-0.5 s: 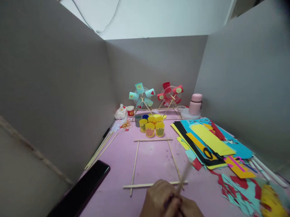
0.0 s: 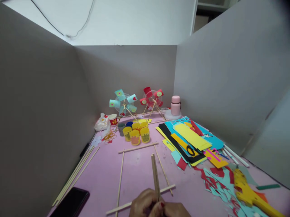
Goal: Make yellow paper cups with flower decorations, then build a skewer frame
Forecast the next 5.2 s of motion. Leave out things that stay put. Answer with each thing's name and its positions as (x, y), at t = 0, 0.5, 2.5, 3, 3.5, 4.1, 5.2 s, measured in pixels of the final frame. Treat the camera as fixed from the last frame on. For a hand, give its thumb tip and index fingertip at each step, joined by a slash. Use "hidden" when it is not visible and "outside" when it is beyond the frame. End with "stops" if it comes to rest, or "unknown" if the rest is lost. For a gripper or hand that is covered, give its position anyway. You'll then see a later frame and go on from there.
wooden skewer: hidden (158, 199) hidden (153, 196) (137, 184) (117, 135) (119, 137)
wooden skewer: hidden (161, 199) hidden (156, 196) (166, 181) (158, 127) (154, 130)

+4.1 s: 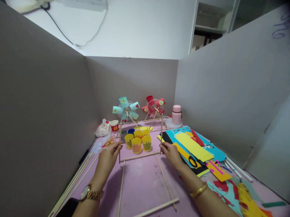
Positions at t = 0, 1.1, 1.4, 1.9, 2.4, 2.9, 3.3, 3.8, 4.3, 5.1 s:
wooden skewer: (121, 142) (122, 144) (124, 145) (126, 143) (129, 142) (131, 143) (131, 144) (132, 144) (133, 143) (134, 144)
wooden skewer: (161, 135) (157, 138) (157, 139) (155, 139) (151, 140) (145, 140) (145, 141) (147, 141) stops
left hand: (121, 146)/(123, 144) (123, 147)/(126, 145) (124, 147)/(127, 145) (126, 147)/(128, 145) (128, 147)/(131, 145) (128, 147)/(132, 145) (130, 147)/(133, 148) (131, 148)/(134, 146) (131, 147)/(134, 145) (132, 148)/(135, 148)
right hand: (160, 145)/(160, 151) (157, 149)/(155, 153) (156, 149)/(155, 153) (156, 148)/(154, 153) (154, 148)/(153, 154) (153, 150)/(153, 156) (153, 150)/(153, 156) (153, 150)/(153, 156) (154, 150)/(153, 154) (153, 151)/(154, 157)

